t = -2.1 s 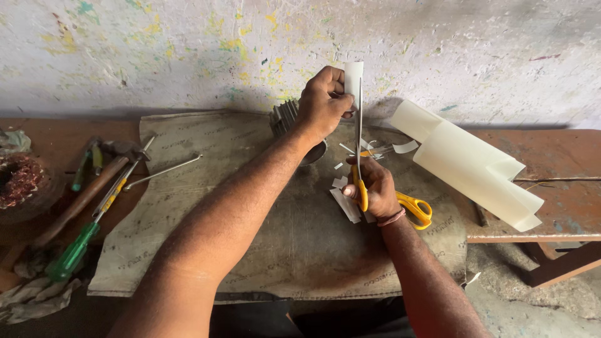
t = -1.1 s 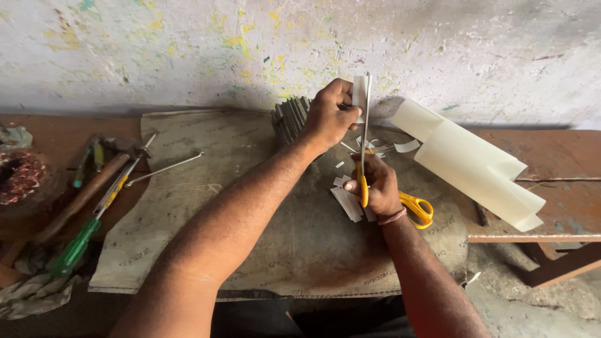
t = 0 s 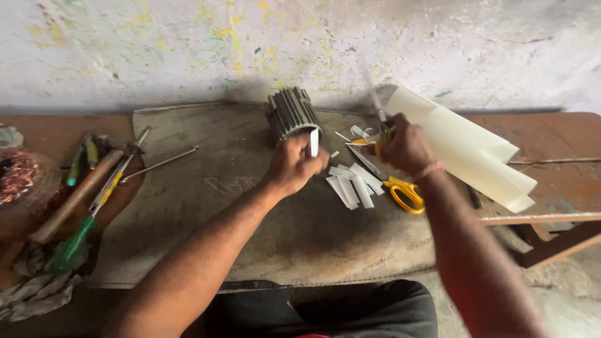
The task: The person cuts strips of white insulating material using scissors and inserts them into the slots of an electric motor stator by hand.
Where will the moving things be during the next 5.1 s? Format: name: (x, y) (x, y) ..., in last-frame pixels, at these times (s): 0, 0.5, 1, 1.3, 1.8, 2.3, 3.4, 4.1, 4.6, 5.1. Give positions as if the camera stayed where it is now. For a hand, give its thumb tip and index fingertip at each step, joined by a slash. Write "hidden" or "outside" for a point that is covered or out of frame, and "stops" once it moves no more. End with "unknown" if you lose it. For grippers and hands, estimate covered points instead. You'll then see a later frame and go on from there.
yellow-handled scissors: (382, 120) (365, 137) (364, 143) (367, 140) (361, 143) stops
yellow-handled scissors: (387, 181) (387, 181) (387, 181) (387, 181) (387, 181) (378, 176) (397, 161) (391, 156) stops
white insulation strip: (315, 144) (316, 162) (317, 163) (319, 163) (315, 159) (318, 161) (336, 187) (351, 206) stops
bunch of cut white strips: (354, 185) (354, 185) (354, 185) (354, 185) (354, 185) (354, 185) (359, 172) (355, 161) stops
left hand: (321, 158)/(317, 163) (318, 174)/(309, 179) (319, 175)/(310, 179) (321, 176)/(311, 180) (318, 173)/(307, 175) (311, 171)/(312, 169) (323, 175)/(328, 159) (345, 190)/(350, 185) (341, 186)/(343, 163) (339, 190)/(345, 162)
right hand: (364, 148)/(388, 125) (366, 159)/(376, 132) (370, 165)/(379, 151) (373, 159)/(382, 144) (362, 146)/(363, 139) (388, 182)/(388, 171) (354, 155)/(355, 144) (358, 185)/(361, 179) (351, 198)/(352, 188) (347, 196)/(346, 185)

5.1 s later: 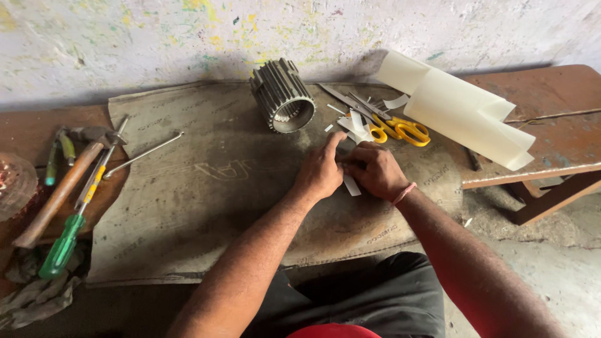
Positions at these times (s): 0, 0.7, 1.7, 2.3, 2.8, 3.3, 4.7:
yellow-handled scissors: (390, 122) (390, 122) (390, 122) (395, 109) (420, 174) (414, 176) (408, 174)
white insulation strip: (349, 180) (349, 181) (350, 181) (351, 182) (359, 172) (355, 170) (347, 165)
left hand: (339, 164)/(343, 133) (337, 166)/(341, 138) (335, 169)/(342, 163) (342, 178)/(343, 167) (355, 178)/(342, 127) (340, 179)/(339, 136) (328, 169)/(344, 135)
right hand: (348, 169)/(346, 157) (347, 170)/(344, 161) (355, 175)/(350, 170) (377, 100)/(372, 92) (371, 154)/(371, 147) (357, 168)/(371, 167) (371, 178)/(348, 165)

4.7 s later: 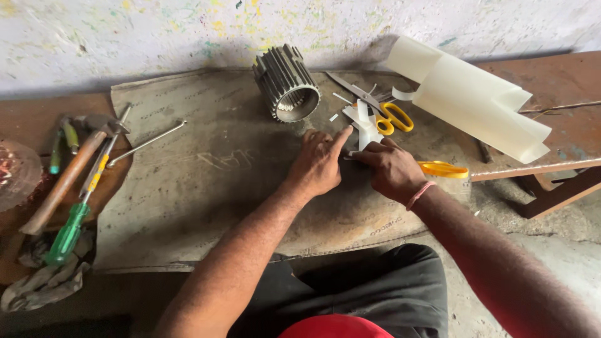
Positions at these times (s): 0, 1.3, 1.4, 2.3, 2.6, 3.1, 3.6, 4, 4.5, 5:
white insulation strip: (350, 156) (345, 152) (341, 142) hidden hidden hidden hidden hidden hidden hidden
finned metal motor stator: (286, 84) (286, 84) (286, 84) (302, 78) stops
left hand: (331, 160)/(347, 126) (333, 150)/(334, 144) (323, 145)/(321, 117) (291, 116)/(290, 51) (289, 120)/(281, 52) (292, 121)/(274, 65) (295, 117)/(273, 63) (294, 112)/(271, 63) (284, 114)/(270, 65) (285, 114)/(271, 65)
right hand: (375, 169)/(351, 156) (355, 154)/(357, 150) (354, 145)/(357, 142) (306, 117)/(304, 111) (307, 117)/(303, 106) (300, 107)/(301, 106) (304, 108)/(300, 102) (302, 111)/(296, 102) (303, 117)/(303, 109) (308, 121)/(296, 102)

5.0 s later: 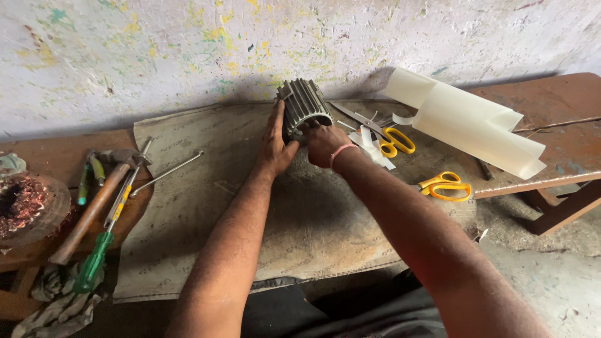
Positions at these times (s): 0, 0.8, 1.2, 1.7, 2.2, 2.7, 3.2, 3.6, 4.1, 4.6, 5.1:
yellow-handled scissors: (376, 129) (376, 129) (376, 129) (376, 129) (376, 129) (378, 127) (379, 125) (386, 141) (375, 148) stops
white insulation strip: hidden hidden hidden hidden (334, 148) (326, 145) (327, 128) (333, 90) (354, 76) (358, 77) (359, 77)
left hand: (294, 142)/(280, 100) (293, 143)/(278, 101) (292, 143)/(279, 101) (294, 133)/(280, 99) (327, 154)/(332, 140) (328, 148)/(319, 147) (329, 130)/(328, 125) (338, 91)/(340, 96) (355, 78)/(355, 87) stops
right hand: (314, 148)/(303, 131) (320, 141)/(312, 121) (310, 135)/(310, 129) (316, 131)/(315, 125) (339, 149)/(339, 144) (383, 125)/(382, 117) (385, 140)/(388, 120) (391, 172)/(385, 144) (384, 190)/(377, 153) stops

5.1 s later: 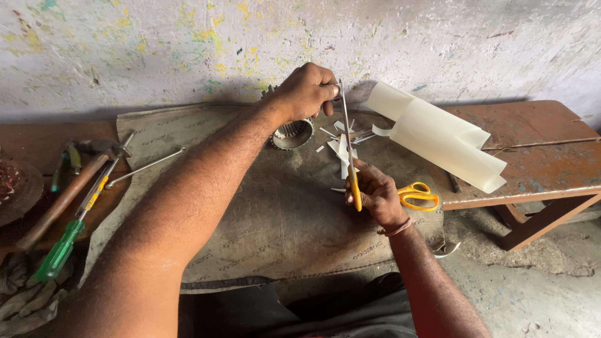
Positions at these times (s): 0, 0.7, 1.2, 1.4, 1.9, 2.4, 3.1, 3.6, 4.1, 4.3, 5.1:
yellow-handled scissors: (350, 156) (356, 158) (377, 145) (375, 147) stops
yellow-handled scissors: (395, 194) (395, 194) (395, 194) (395, 194) (394, 188) (393, 186) (393, 186) (393, 186) (405, 185) (408, 174) (391, 202)
white insulation strip: (336, 88) (332, 91) (314, 185) (320, 188) (330, 197) (330, 199) (330, 199) (330, 198) (333, 199) (333, 198) (337, 190)
left hand: (336, 90)/(336, 98) (332, 89)/(331, 98) (321, 171)/(317, 166) (319, 170)/(316, 170) (326, 182)/(329, 176) (324, 185)/(326, 162) (324, 185)/(326, 172) (320, 187)/(327, 183) (328, 201)/(327, 180) (330, 200)/(327, 168) (323, 199)/(326, 154)
right hand: (355, 195)/(352, 161) (356, 188)/(357, 159) (381, 160)/(383, 155) (376, 168)/(373, 160) (361, 174)/(366, 172) (328, 189)/(332, 183) (332, 190)/(331, 187) (348, 198)/(335, 189) (381, 178)/(379, 174) (382, 178)/(378, 174) (342, 185)/(351, 185)

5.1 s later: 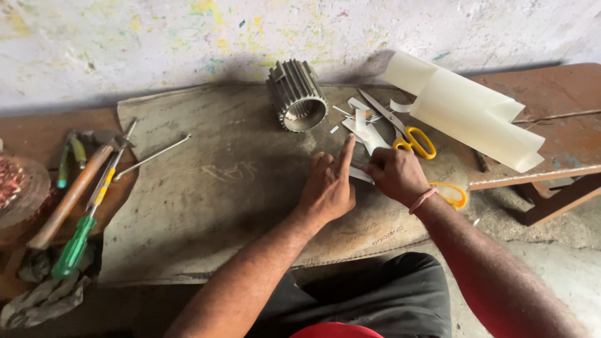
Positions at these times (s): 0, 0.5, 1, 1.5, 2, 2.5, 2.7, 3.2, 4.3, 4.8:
yellow-handled scissors: (419, 186) (417, 184) (417, 182) (413, 176) (413, 176) (417, 180) (438, 167) (425, 154) stops
white insulation strip: (359, 174) (356, 172) (359, 168) (350, 165) (354, 164) (354, 168) (359, 166) (354, 152) (336, 163) (325, 160)
left hand: (342, 183)/(348, 135) (341, 183)/(344, 137) (350, 185)/(329, 136) (333, 173)/(352, 131) (332, 172)/(343, 135) (338, 166)/(345, 140) (346, 164)/(345, 144) (344, 156)/(343, 149) (323, 152)/(323, 150) (315, 155)/(314, 151)
right hand: (363, 168)/(373, 167) (356, 170)/(371, 172) (371, 157)/(370, 149) (373, 177)/(354, 164) (371, 182)/(352, 168) (375, 185)/(355, 177) (383, 164)/(374, 159) (377, 135)/(381, 126) (340, 160)/(339, 153) (329, 173)/(324, 152)

